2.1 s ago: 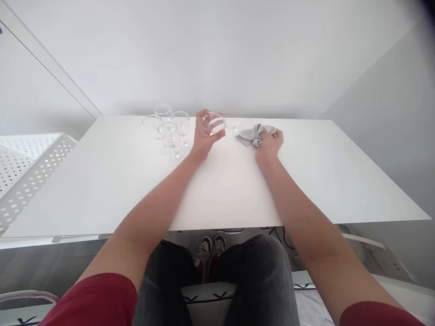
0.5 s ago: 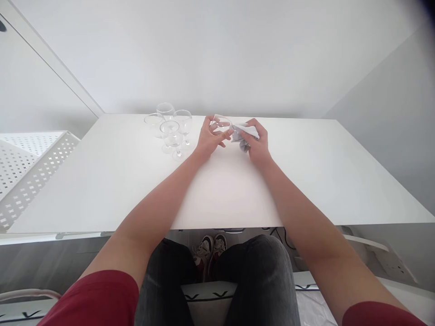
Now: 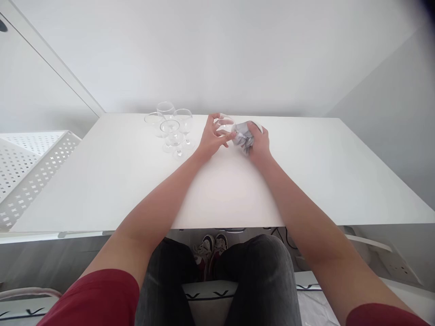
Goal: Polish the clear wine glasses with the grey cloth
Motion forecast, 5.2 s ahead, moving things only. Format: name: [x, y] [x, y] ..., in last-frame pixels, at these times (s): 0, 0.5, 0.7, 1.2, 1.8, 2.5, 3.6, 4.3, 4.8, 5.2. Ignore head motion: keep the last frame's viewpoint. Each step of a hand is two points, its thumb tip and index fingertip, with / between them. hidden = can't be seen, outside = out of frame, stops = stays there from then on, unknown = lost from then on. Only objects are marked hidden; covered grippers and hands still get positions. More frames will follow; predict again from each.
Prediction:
grey cloth: [244, 136] [242, 140] [245, 131] [247, 134] [245, 125] [237, 141] [238, 153] [243, 132] [237, 140] [246, 129]
left hand: [237, 134]/[227, 114] [237, 137]/[230, 114] [234, 130]/[225, 114] [236, 134]/[229, 117] [232, 132]/[222, 113] [232, 129]/[231, 116] [227, 127]/[233, 116] [231, 129]/[239, 121] [229, 129]/[235, 116] [224, 124]/[225, 107]
right hand: [248, 120]/[249, 130] [249, 118]/[246, 130] [245, 125]/[249, 131] [251, 120]/[249, 131] [256, 117]/[250, 119] [238, 125]/[233, 132] [235, 142]/[233, 146] [256, 113]/[243, 122] [241, 123]/[233, 137] [244, 128]/[250, 129]

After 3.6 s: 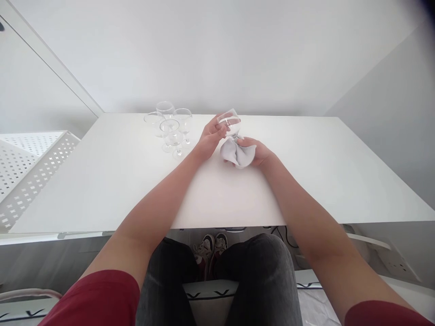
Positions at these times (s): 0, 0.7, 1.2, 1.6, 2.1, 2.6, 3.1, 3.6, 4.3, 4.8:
grey cloth: [238, 152] [243, 132] [237, 140] [246, 128] [229, 147] [230, 144] [265, 142] [266, 143] [252, 145] [206, 130]
clear wine glass: [231, 126] [231, 134] [231, 128] [223, 121] [221, 121] [233, 115] [288, 114] [283, 118] stops
left hand: [227, 127]/[233, 115] [231, 129]/[238, 120] [229, 129]/[235, 116] [224, 123]/[225, 106] [228, 125]/[222, 108] [223, 119]/[216, 110] [215, 117]/[214, 131] [217, 117]/[209, 134] [217, 117]/[210, 135] unknown
right hand: [235, 142]/[233, 146] [256, 112]/[243, 121] [241, 123]/[233, 137] [244, 127]/[250, 129] [233, 151]/[220, 146] [236, 149]/[227, 142] [264, 146]/[268, 137] [264, 146]/[267, 140] [251, 152]/[251, 149] [211, 133]/[199, 109]

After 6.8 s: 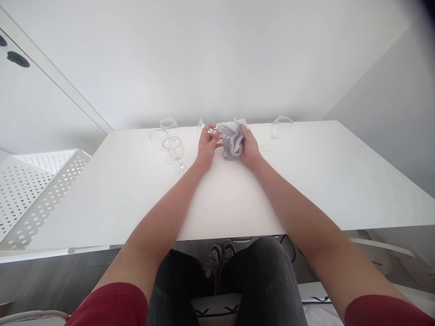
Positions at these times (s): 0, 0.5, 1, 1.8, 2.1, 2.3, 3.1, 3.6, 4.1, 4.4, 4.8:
grey cloth: [232, 139] [233, 148] [232, 138] [237, 141] [237, 140] [231, 141] [231, 144] [234, 145] [236, 147] [237, 146] [234, 148]
left hand: [221, 129]/[218, 128] [225, 134]/[221, 130] [226, 137]/[219, 134] [229, 134]/[230, 136] [222, 130]/[223, 133] [218, 128]/[221, 132] [218, 128]/[220, 133] [225, 132]/[223, 137] [228, 134]/[225, 138] [222, 130]/[220, 137] [224, 131]/[223, 139]
right hand: [244, 121]/[235, 124] [231, 128]/[226, 135] [229, 135]/[230, 129] [244, 122]/[239, 131] [244, 123]/[240, 130] [238, 125]/[236, 127] [228, 136]/[228, 127] [234, 130]/[232, 130] [236, 130]/[233, 130] [239, 129]/[235, 130] [235, 130]/[230, 133]

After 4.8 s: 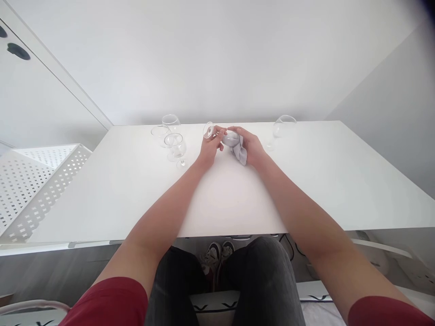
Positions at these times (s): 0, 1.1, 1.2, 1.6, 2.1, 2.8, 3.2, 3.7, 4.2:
grey cloth: [236, 146] [248, 131] [250, 130] [251, 129] [239, 128] [258, 134] [241, 134] [248, 137] [243, 132]
clear wine glass: [224, 136] [239, 132] [241, 131] [241, 129] [229, 120] [244, 134] [241, 126] [242, 134] [241, 132]
left hand: [226, 129]/[225, 137] [225, 128]/[234, 142] [227, 135]/[234, 143] [230, 148]/[229, 148] [227, 135]/[223, 140] [236, 142]/[229, 154] [233, 155]/[230, 155] [237, 144]/[229, 155] [232, 152]/[230, 154]
right hand: [237, 127]/[232, 130] [246, 126]/[251, 121] [246, 126]/[252, 117] [262, 118]/[262, 116] [245, 127]/[250, 117] [254, 121]/[244, 116] [237, 131]/[252, 110] [258, 117]/[244, 126] [232, 132]/[247, 113]

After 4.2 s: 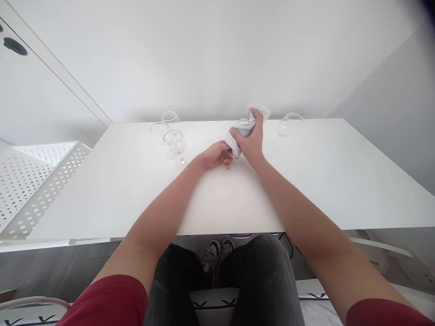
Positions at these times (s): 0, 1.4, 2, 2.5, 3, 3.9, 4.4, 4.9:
grey cloth: [244, 129] [239, 131] [248, 134] [244, 137] [240, 139] [236, 115] [248, 132] [243, 133]
clear wine glass: [242, 129] [240, 128] [246, 136] [241, 126] [235, 120] [232, 122] [247, 139] [239, 123]
left hand: [233, 150]/[230, 152] [235, 149]/[233, 148] [246, 150]/[232, 158] [237, 142]/[228, 153] [232, 135]/[226, 148] [230, 131]/[226, 143] [245, 150]/[231, 159] [235, 136]/[227, 148]
right hand: [233, 129]/[247, 110] [231, 131]/[245, 117] [250, 118]/[246, 124] unknown

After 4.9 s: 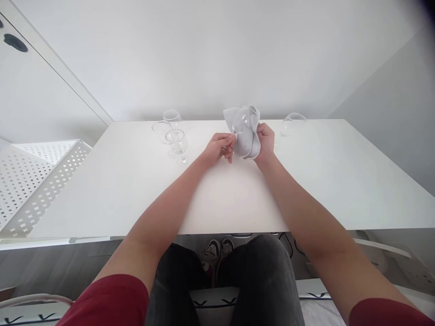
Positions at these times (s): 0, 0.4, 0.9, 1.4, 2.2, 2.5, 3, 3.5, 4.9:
grey cloth: [245, 132] [243, 123] [250, 135] [248, 138] [234, 138] [232, 138] [242, 136] [229, 153] [224, 152]
clear wine glass: [242, 122] [237, 122] [246, 134] [247, 128] [241, 119] [241, 119] [259, 115] [223, 129] [219, 127]
left hand: [238, 135]/[230, 148] [237, 134]/[231, 147] [247, 145]/[234, 155] [243, 141]/[232, 154] [236, 138]/[235, 144] [237, 137]/[236, 137] [228, 124]/[231, 133] [217, 118]/[226, 121] [214, 117]/[219, 119]
right hand: [255, 119]/[246, 126] [237, 127]/[241, 110] [255, 114]/[247, 118] [264, 114]/[231, 131] [247, 116]/[224, 128] [238, 122]/[225, 131] [249, 116]/[241, 126] [221, 138]/[219, 145] [217, 142]/[222, 142]

